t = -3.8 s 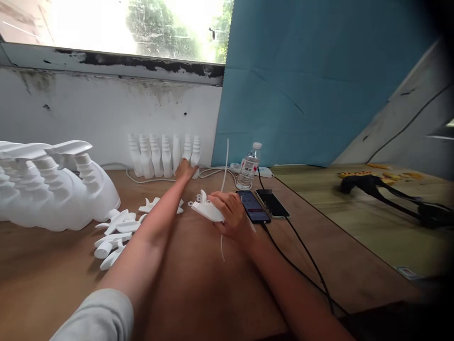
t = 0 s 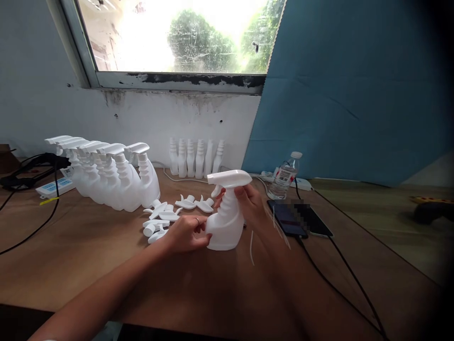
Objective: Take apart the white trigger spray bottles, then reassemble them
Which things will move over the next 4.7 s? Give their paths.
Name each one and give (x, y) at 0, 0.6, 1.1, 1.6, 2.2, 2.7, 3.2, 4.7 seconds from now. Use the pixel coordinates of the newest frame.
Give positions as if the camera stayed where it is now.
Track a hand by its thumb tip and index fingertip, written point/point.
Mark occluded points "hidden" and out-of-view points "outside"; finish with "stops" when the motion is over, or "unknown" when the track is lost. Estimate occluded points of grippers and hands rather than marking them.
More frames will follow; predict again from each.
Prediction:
white trigger spray head with tube: (229, 182) (237, 177) (237, 182) (236, 181) (235, 183) (237, 185) (238, 185) (248, 179)
left hand: (209, 234)/(209, 230) (234, 171)/(234, 171) (234, 174)/(237, 174) (232, 174)/(233, 174) (233, 176)/(234, 177) (234, 176)/(235, 178) (234, 177)/(235, 179) (204, 218)/(200, 204)
right hand: (236, 187)/(224, 190) (235, 191)/(227, 189) (230, 195)/(231, 184) (221, 192)/(227, 182) (225, 193)/(224, 190) (225, 194)/(229, 188) (230, 196)/(225, 192) (234, 185)/(238, 185)

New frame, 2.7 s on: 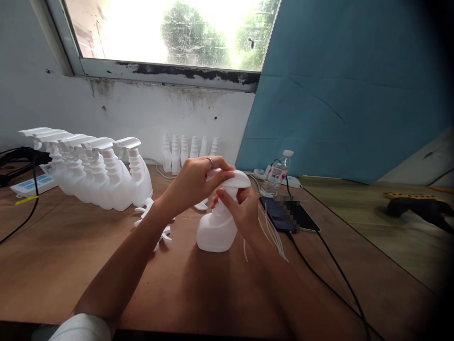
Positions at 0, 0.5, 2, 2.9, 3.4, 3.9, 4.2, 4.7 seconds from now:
white plastic bottle: (217, 229) (218, 230) (227, 220) (157, 189) (155, 187) (156, 183) stops
white trigger spray head with tube: (235, 182) (236, 182) (246, 176) (158, 148) (149, 145) stops
white trigger spray head: hidden hidden hidden hidden hidden (192, 210) (195, 211) (213, 225)
left hand: (233, 173)/(234, 174) (233, 174)/(233, 176) (200, 215)/(196, 201) (201, 215)/(200, 204) (199, 215)/(202, 202) (192, 213)/(193, 198) (191, 210)/(195, 203) (208, 224)/(209, 225)
right hand: (223, 191)/(227, 185) (228, 193)/(223, 190) (231, 182)/(235, 182) (155, 160)/(158, 160) (150, 167)/(151, 155) (221, 191)/(217, 187) (228, 208)/(223, 206) (231, 206)/(228, 208)

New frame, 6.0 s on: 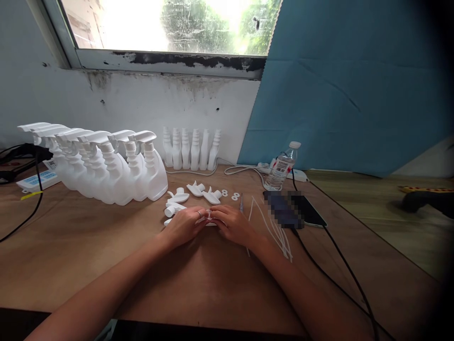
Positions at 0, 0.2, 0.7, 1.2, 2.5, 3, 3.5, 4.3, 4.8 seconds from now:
white trigger spray head: (209, 220) (210, 219) (212, 217) (212, 221) (212, 220) (213, 220) (213, 220) (210, 221) (215, 206)
thin white dip tube: hidden hidden hidden (275, 234) (247, 189) (252, 192) (248, 190) (212, 186) (193, 161)
left hand: (208, 220)/(209, 220) (209, 219)/(210, 220) (205, 219)/(208, 213) (206, 222)/(209, 219) (206, 226)/(214, 215) (206, 226)/(213, 215) (206, 226)/(213, 214) (209, 224)/(209, 220) (214, 211)/(211, 203)
right hand: (213, 219)/(208, 217) (214, 217)/(206, 217) (227, 210)/(217, 206) (257, 213)/(244, 215) (226, 202)/(221, 206) (220, 208)/(215, 209) (218, 210)/(214, 212) (208, 212)/(211, 221) (231, 202)/(228, 190)

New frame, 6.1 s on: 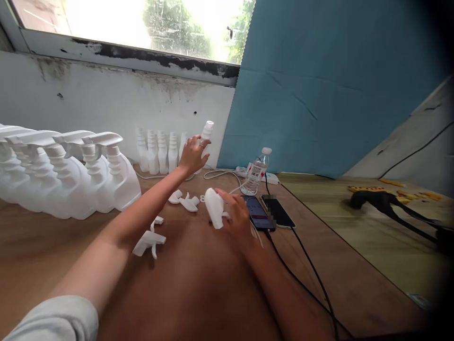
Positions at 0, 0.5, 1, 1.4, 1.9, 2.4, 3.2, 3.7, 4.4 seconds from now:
white plastic bottle: (199, 149) (184, 169) (175, 169) (180, 214) (177, 215) (164, 217) (168, 217) (167, 217) (176, 214)
white trigger spray head: (215, 207) (269, 182) (422, 109) (217, 154) (198, 163) (177, 164) (181, 165) (181, 166) (186, 164)
thin white dip tube: (240, 188) (250, 173) (275, 138) hidden hidden hidden hidden hidden hidden
left hand: (206, 155)/(209, 144) (176, 179)/(192, 175) (166, 177)/(186, 176) (182, 215)/(188, 203) (183, 199)/(178, 190) (174, 171)/(177, 157) (166, 163)/(170, 162) (165, 163)/(169, 161) (164, 180)/(164, 161)

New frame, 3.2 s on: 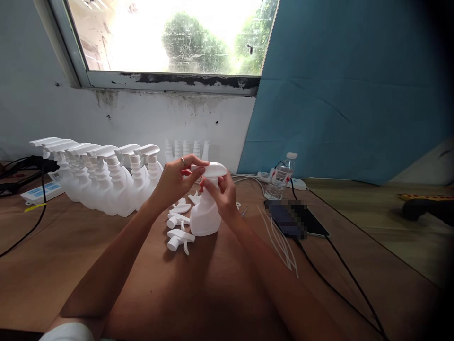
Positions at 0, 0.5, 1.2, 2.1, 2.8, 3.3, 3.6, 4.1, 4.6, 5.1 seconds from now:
white plastic bottle: (206, 215) (205, 215) (210, 214) (173, 191) (175, 186) (174, 188) stops
white trigger spray head: (214, 171) (214, 172) (216, 170) (199, 171) (178, 157) (171, 153) stops
white trigger spray head: (177, 221) (177, 221) (177, 221) (177, 221) (177, 221) (177, 221) (177, 221) (187, 219) (200, 218) (208, 226)
small white ring washer: hidden hidden hidden hidden (235, 210) hidden hidden hidden hidden (215, 225)
left hand: (206, 170)/(207, 168) (205, 169)/(206, 167) (202, 184)/(199, 167) (176, 197)/(172, 186) (172, 200)/(166, 194) (174, 201)/(164, 190) (181, 203)/(175, 201) (190, 216)/(192, 210) (194, 219)/(201, 219) (199, 227)/(205, 226)
right hand: (205, 181)/(210, 175) (206, 182)/(208, 176) (203, 180)/(212, 178) (199, 180)/(206, 160) (242, 175)/(241, 172) (234, 215)/(232, 214) (237, 217)/(233, 219) (234, 220)/(230, 218) (231, 218)/(230, 220) (219, 222)/(211, 222)

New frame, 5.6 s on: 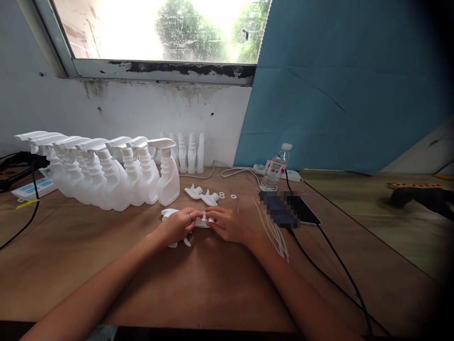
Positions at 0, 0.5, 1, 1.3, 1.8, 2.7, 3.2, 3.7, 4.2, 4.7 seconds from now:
thin white dip tube: hidden hidden hidden hidden (253, 206) (219, 275) (244, 246) (236, 192) (225, 183) (233, 184)
left hand: (193, 221)/(203, 218) (193, 221)/(204, 221) (192, 220)/(200, 211) (196, 220)/(202, 213) (199, 228)/(207, 222) stops
right hand: (211, 223)/(204, 221) (208, 221)/(205, 223) (204, 223)/(199, 216) (205, 219)/(202, 211) (257, 212)/(256, 213) (217, 233)/(236, 243) (233, 234)/(234, 236) (233, 198)/(237, 196) (216, 215)/(219, 220) (212, 212)/(211, 217)

